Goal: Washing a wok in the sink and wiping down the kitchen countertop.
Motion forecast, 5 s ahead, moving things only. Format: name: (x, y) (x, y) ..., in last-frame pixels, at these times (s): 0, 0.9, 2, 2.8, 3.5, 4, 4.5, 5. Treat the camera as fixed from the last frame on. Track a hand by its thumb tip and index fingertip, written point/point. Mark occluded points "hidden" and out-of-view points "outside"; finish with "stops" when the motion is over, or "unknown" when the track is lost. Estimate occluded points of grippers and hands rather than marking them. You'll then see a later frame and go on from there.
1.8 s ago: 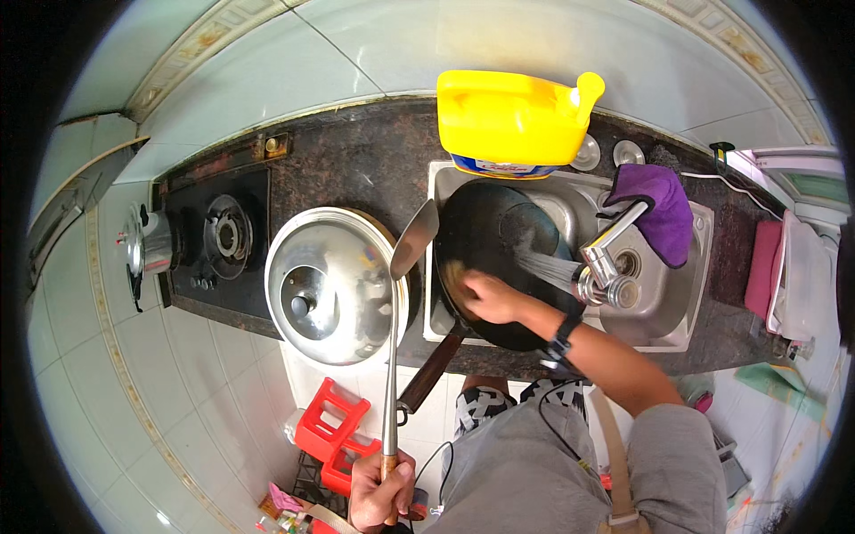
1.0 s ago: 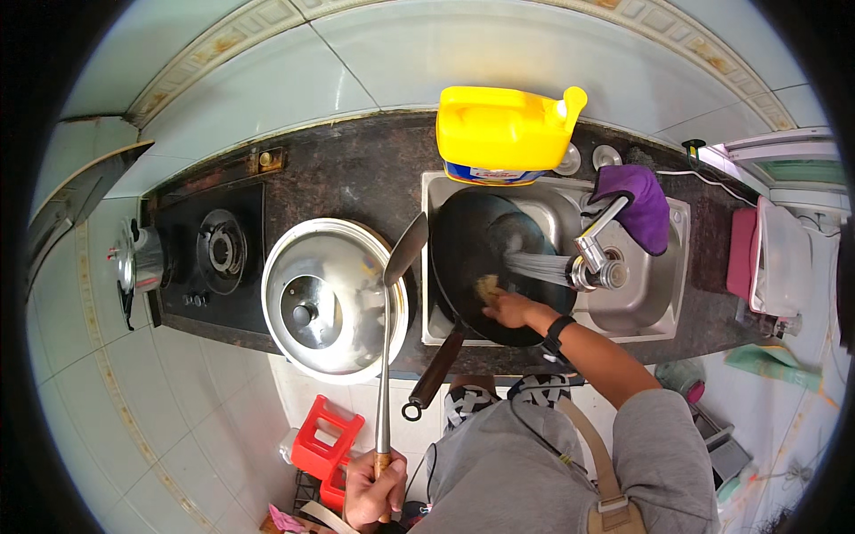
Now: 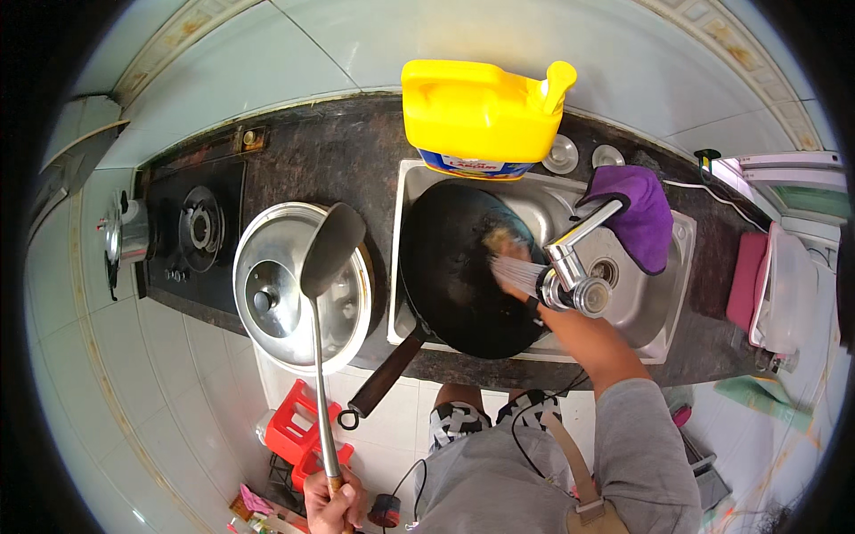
metal spatula with wooden handle: (317, 340) (405, 365) (479, 338) (505, 328) (509, 305) (500, 303) (521, 294) (502, 284)
tan scouring sponge: (500, 242) (493, 297) hidden (580, 267) (628, 277) (597, 282) (605, 286) (605, 286)
left hand: (348, 485)/(352, 497) (412, 494)/(412, 505) (464, 403)/(480, 413) (471, 363)/(475, 376) (477, 348)/(468, 367) (473, 348)/(459, 369) (497, 330)/(479, 349) (492, 302)/(477, 315)
right hand: (498, 265)/(501, 249) (505, 309)/(504, 303) (509, 283)/(508, 284) (583, 262)/(584, 224) (630, 282)/(634, 264) (604, 280)/(603, 277) (738, 351)/(729, 341) (655, 469)/(650, 457)

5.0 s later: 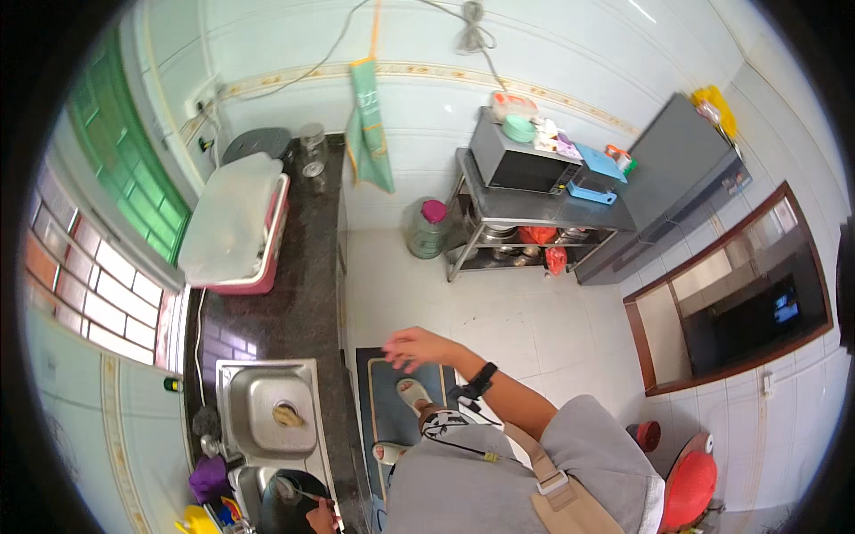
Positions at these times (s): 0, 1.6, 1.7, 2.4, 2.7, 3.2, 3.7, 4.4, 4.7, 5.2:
white paper tissue: hidden (524, 131) (524, 130) (585, 127) (609, 202) (585, 276) (570, 369) (557, 508) (551, 524) outside
left hand: (318, 500)/(329, 509) (524, 135)/(515, 128) (524, 133)/(515, 126) (587, 129)/(586, 125) (584, 178)/(602, 185) (567, 247)/(568, 252) (571, 368)/(581, 387) (555, 503)/(551, 512) (552, 522)/outside outside
right hand: (390, 347)/(386, 351) (714, 192)/(715, 188) (714, 192)/(714, 188) (717, 200)/(706, 188) (708, 208)/(701, 199) (681, 347)/(690, 316) (577, 528)/(604, 505) outside outside outside

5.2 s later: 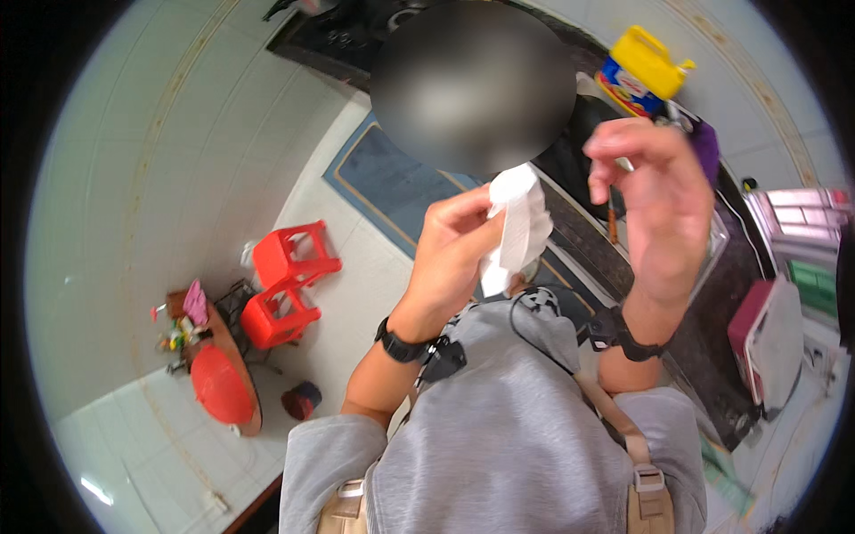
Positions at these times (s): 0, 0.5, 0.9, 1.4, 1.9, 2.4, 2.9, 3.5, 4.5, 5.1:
white paper tissue: (516, 224) (504, 120) (386, 139) (371, 143) (484, 168) (510, 283) (480, 352) (286, 409) (301, 432) hidden
left hand: (513, 219)/(523, 202) (442, 62)/(468, 67) (433, 39)/(446, 51) (431, 60)/(439, 69) (477, 152)/(486, 158) (499, 276)/(505, 270) (466, 369)/(473, 350) (297, 416)/(284, 412) (301, 433)/(304, 434) (322, 407)/(329, 404)
right hand: (628, 186)/(608, 139) (506, 130)/(511, 109) (401, 159)/(388, 136) (385, 157)/(376, 136) (480, 174)/(493, 173) (540, 185)/(530, 182) (458, 219)/(448, 225) (243, 356)/(246, 360) (299, 313)/(303, 316) (309, 383)/(318, 382)

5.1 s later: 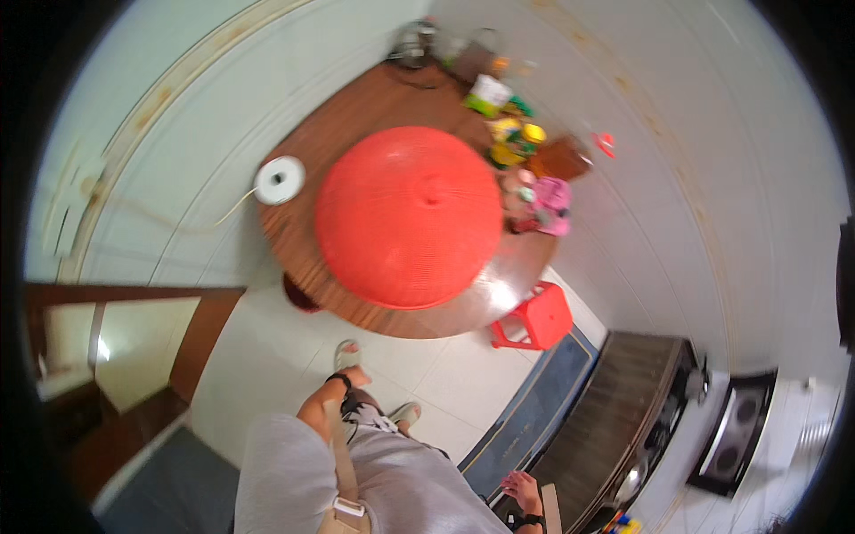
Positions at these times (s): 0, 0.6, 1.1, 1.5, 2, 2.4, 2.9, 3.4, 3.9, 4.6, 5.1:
tan scouring sponge: outside outside outside outside outside outside outside (602, 531) (608, 529) outside outside
left hand: (370, 383)/(362, 377) (445, 386)/(438, 380) (544, 442)/(538, 437) (562, 529)/(559, 524) outside outside outside outside outside outside outside
right hand: (516, 474)/(511, 475) (427, 516)/(419, 514) (467, 530)/(461, 526) outside outside outside outside (599, 531)/(601, 530) (608, 531)/(608, 526) outside outside

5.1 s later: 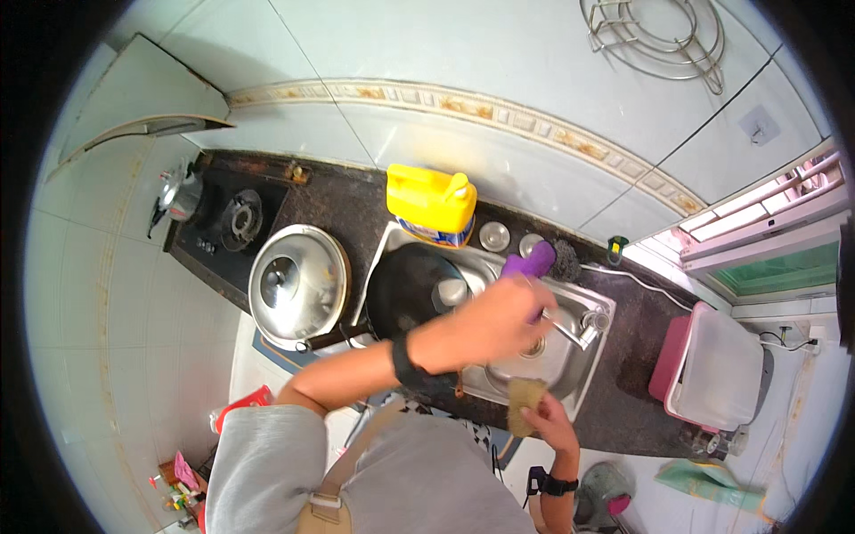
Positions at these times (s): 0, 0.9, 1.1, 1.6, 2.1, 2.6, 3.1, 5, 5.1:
metal spatula with wooden handle: (452, 296) (452, 296) (452, 296) (452, 296) (452, 296) (452, 296) (425, 313) (376, 288) (374, 289)
tan scouring sponge: (525, 403) (437, 232) (435, 248) (471, 337) (478, 340) (486, 341) (475, 319) (417, 365) (407, 363)
black wok: (417, 294) (417, 294) (417, 294) (417, 294) (417, 294) (417, 294) (417, 294) (417, 320) (415, 319)
left hand: (554, 321)/(548, 310) (482, 187)/(469, 184) (474, 187)/(456, 177) (444, 386)/(425, 402) (369, 340)/(356, 343) (432, 391)/(418, 411) (482, 372)/(493, 390) (362, 396)/(359, 395) (352, 397)/(351, 395)
right hand: (528, 409)/(530, 390) (450, 230)/(438, 217) (448, 246)/(434, 234) (475, 340)/(473, 330) (483, 345)/(482, 336) (488, 345)/(488, 337) (479, 325)/(480, 318) (432, 360)/(423, 354) (419, 363)/(409, 357)

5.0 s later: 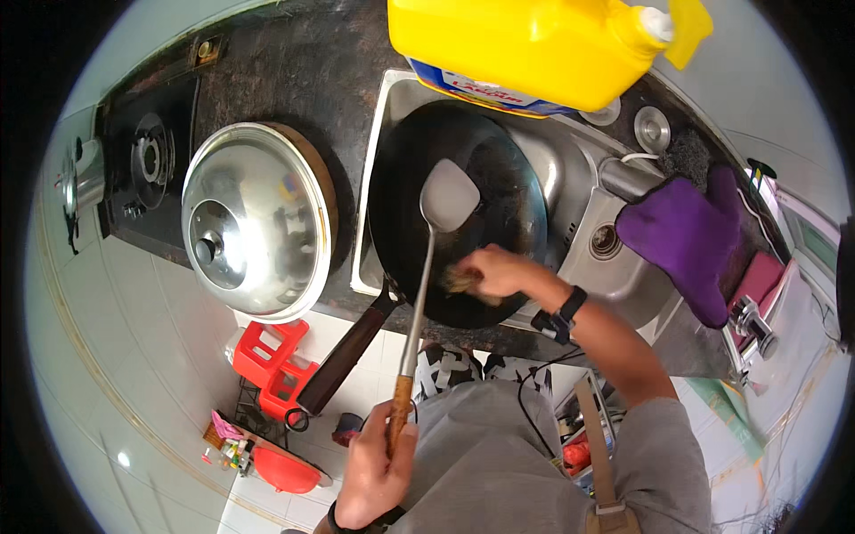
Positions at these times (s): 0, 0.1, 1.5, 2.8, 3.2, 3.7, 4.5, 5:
metal spatula with wooden handle: (423, 287) (416, 285) (355, 232) (323, 222) (282, 210) (201, 226) (235, 230) (310, 221)
tan scouring sponge: (464, 282) (449, 284) (416, 236) (411, 276) (401, 273) hidden hidden (430, 278)
black wok: (458, 216) (457, 217) (458, 214) (483, 221) (534, 249) (572, 301) (572, 301) (514, 227)
left hand: (417, 424)/(408, 411) (403, 435)/(397, 420) (273, 392)/(267, 358) (270, 374)/(273, 348) (254, 370)/(245, 343) (191, 363)/(181, 339) (228, 366)/(223, 365) (261, 369)/(254, 344)
right hand: (485, 275)/(469, 263) (468, 285)/(451, 272) (436, 247)/(428, 238) (429, 288)/(414, 275) (408, 289)/(404, 286) (402, 288)/(396, 274) (382, 283)/(385, 280) (435, 285)/(439, 281)

